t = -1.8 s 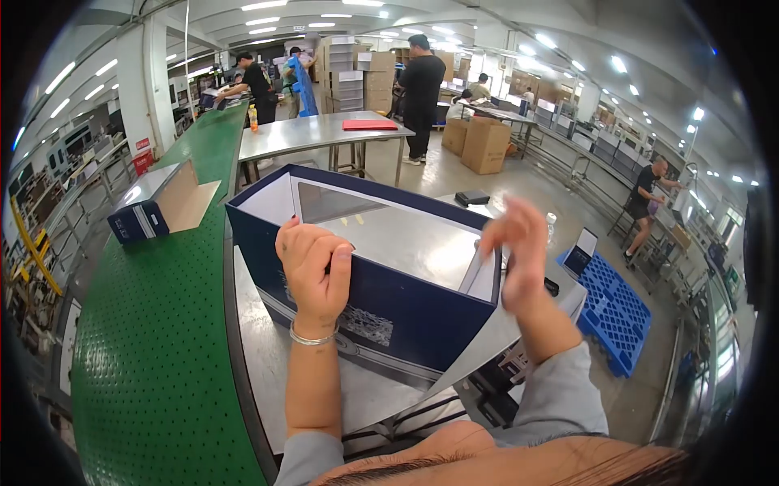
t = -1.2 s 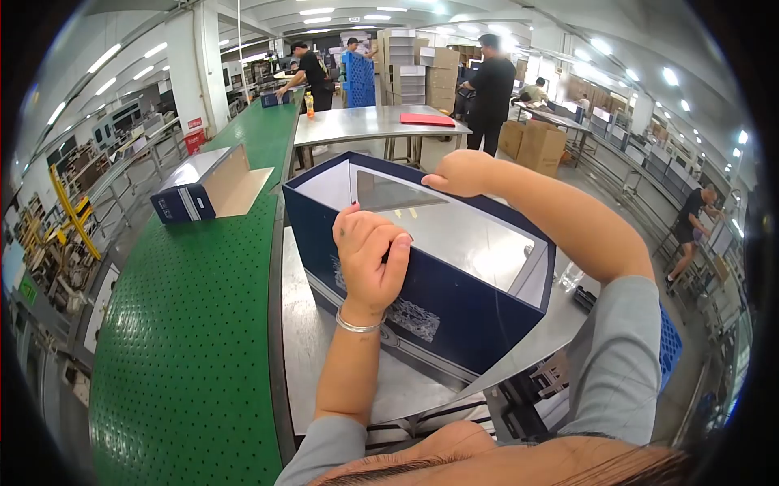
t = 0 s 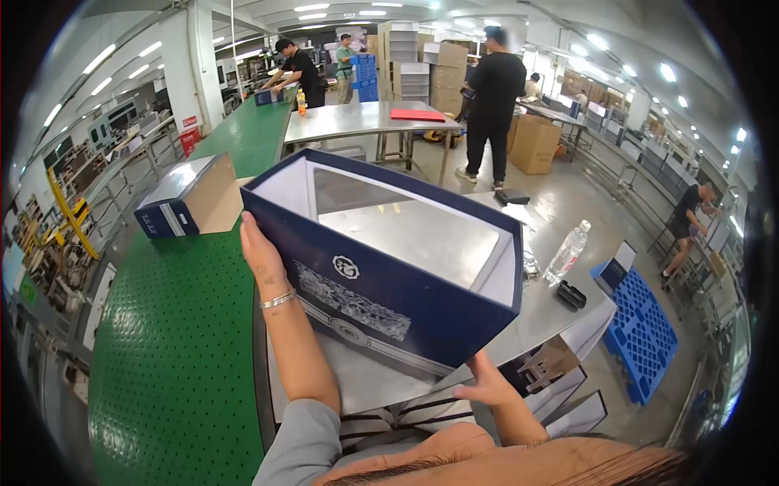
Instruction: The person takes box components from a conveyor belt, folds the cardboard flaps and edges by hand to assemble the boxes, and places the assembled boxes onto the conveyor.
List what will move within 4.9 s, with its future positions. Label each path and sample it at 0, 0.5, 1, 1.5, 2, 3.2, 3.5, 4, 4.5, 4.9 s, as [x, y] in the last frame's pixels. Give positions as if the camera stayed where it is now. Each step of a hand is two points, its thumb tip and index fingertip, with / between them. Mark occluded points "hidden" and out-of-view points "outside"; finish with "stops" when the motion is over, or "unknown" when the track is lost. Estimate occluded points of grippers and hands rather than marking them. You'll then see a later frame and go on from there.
navy cardboard gift box with window: [380, 258] [124, 312] [109, 411] [98, 428] stops
navy cardboard gift box with window: [189, 198] [189, 198] [189, 198] [189, 198] [189, 198] [189, 198] [189, 198] [189, 198] [143, 252] [140, 259]
left hand: [243, 216]/[260, 212] [50, 385]/[47, 367] unknown
right hand: [451, 391]/[462, 328] [239, 362]/[220, 306] [219, 371]/[212, 371] [352, 259]/[335, 260] [357, 258]/[340, 259] unknown

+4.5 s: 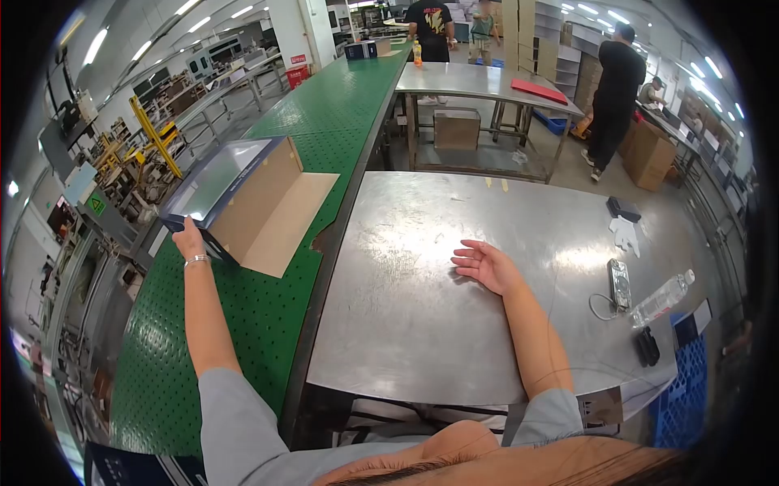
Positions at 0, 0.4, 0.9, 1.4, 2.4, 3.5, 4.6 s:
navy cardboard gift box with window: [241, 200] [236, 209] [251, 218] [447, 255] [462, 251] [458, 253] [467, 273]
left hand: [200, 211]/[204, 219] [197, 228]/[208, 235] [175, 269]/[187, 263] [339, 246]/[347, 212] [354, 242]/[360, 200] [345, 244]/[352, 202] [323, 249]/[333, 208]
right hand: [480, 245]/[463, 243] [484, 247]/[465, 244] [481, 242]/[466, 237] [547, 237]/[544, 221] [571, 260]/[565, 251] [564, 292]/[565, 283] [547, 309]/[560, 316]

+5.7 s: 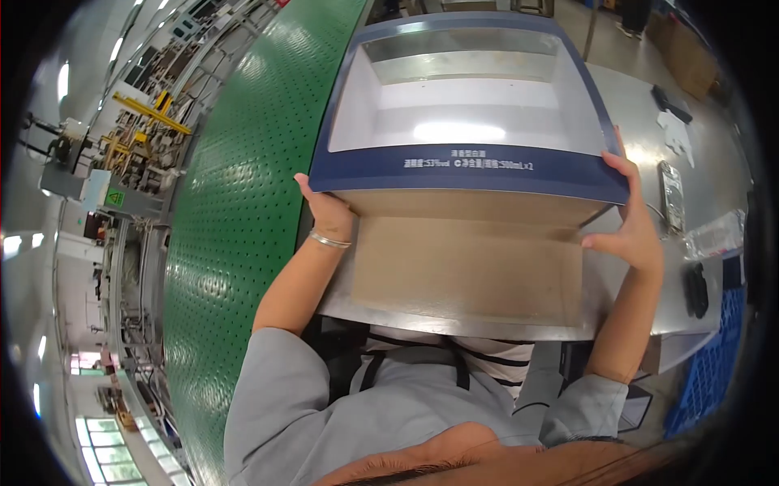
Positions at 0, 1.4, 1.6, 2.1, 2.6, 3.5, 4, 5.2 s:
navy cardboard gift box with window: [469, 146] [464, 139] [458, 139] [489, 135] [490, 128] [469, 130] [488, 110] [466, 91]
left hand: [295, 173]/[325, 155] [413, 163]/[385, 102] [414, 174]/[376, 101] [446, 170]/[406, 97] [429, 157]/[406, 101] [339, 218]/[329, 203] [384, 188]/[370, 170] [540, 123]/[508, 62]
right hand: [580, 245]/[597, 155] [533, 151]/[536, 104] [488, 180]/[473, 128] [552, 171]/[538, 123] [571, 95]/[588, 102] [562, 229]/[604, 219] [575, 199]/[595, 191] [568, 74]/[575, 79]

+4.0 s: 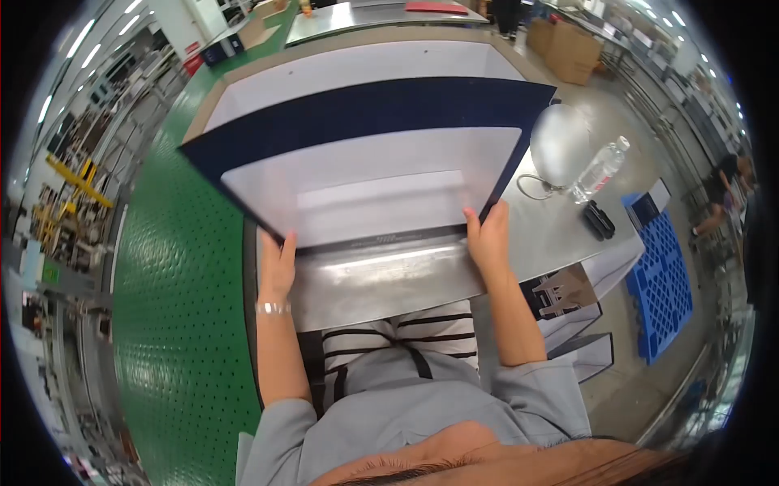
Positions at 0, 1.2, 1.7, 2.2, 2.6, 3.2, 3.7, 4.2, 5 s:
navy cardboard gift box with window: [371, 152] [338, 143] [335, 142] [349, 137] [351, 145] [344, 146] [361, 176] [404, 176] [396, 153]
left hand: [289, 241]/[274, 227] [407, 156]/[372, 110] [330, 126]/[311, 112] [349, 95]/[328, 119] [423, 172]/[386, 176] [467, 217]/[409, 210] [246, 171]/[241, 196] [421, 295]/[375, 223] [425, 125]/[385, 143]
right hand: [467, 212]/[485, 200] [425, 107]/[431, 109] [424, 81]/[448, 109] [430, 95]/[442, 111] [481, 215]/[472, 177] [440, 153]/[449, 155] [532, 226]/[534, 190] [487, 169]/[487, 150] [504, 119]/[513, 134]

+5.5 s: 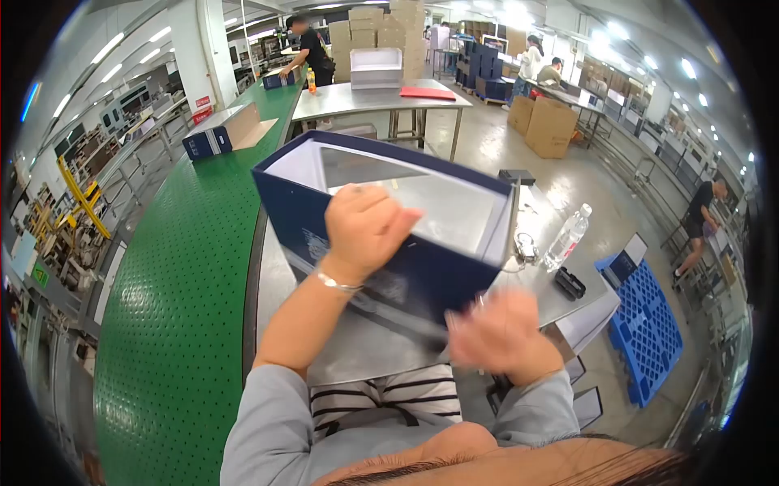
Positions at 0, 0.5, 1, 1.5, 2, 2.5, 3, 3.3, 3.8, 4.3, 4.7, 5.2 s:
navy cardboard gift box with window: [387, 237] [398, 236] [404, 238] [411, 234] [395, 233] [298, 270] [222, 330] [172, 371] [108, 432] stops
left hand: [412, 207]/[391, 223] [350, 221]/[347, 238] [379, 212]/[375, 226] [395, 209]/[389, 223] [362, 206]/[359, 221] [169, 283]/[174, 288] [110, 287]/[112, 284] [147, 275]/[145, 268] [343, 242]/[336, 252] [353, 257]/[346, 264] stops
right hand: [454, 324]/[459, 320] [458, 280]/[461, 270] [429, 292]/[420, 281] [457, 131]/[463, 135] [404, 161]/[411, 160] [401, 218]/[384, 228] [397, 235]/[390, 238] [401, 241]/[395, 243] [430, 236]/[424, 237] [430, 240]/[425, 240] stops

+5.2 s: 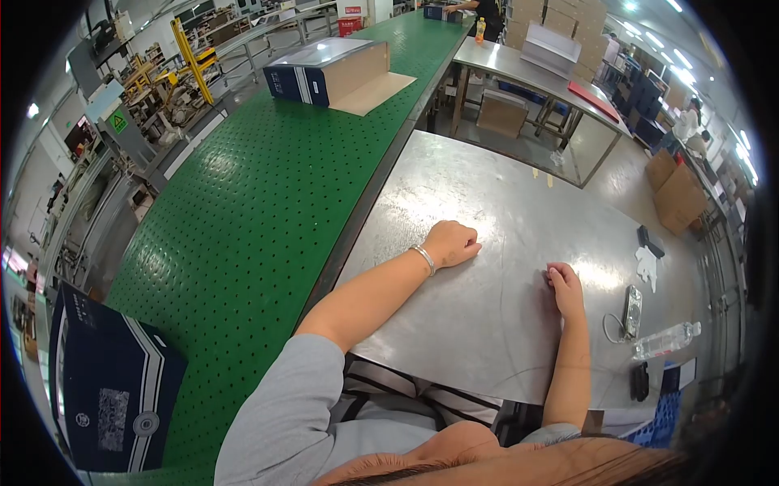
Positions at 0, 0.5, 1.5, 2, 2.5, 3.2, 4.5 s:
left hand: [476, 246]/[464, 248] [476, 246]/[463, 249] [464, 246]/[452, 248] [466, 246]/[454, 248] [458, 250]/[446, 252] [455, 249]/[444, 251] [303, 125]/[285, 131]
right hand: [553, 272]/[548, 268] [552, 274]/[549, 269] [641, 372]/[523, 414] [635, 368]/[512, 397] [619, 366]/[468, 433] [618, 385]/[457, 427] [465, 422]/[428, 408]

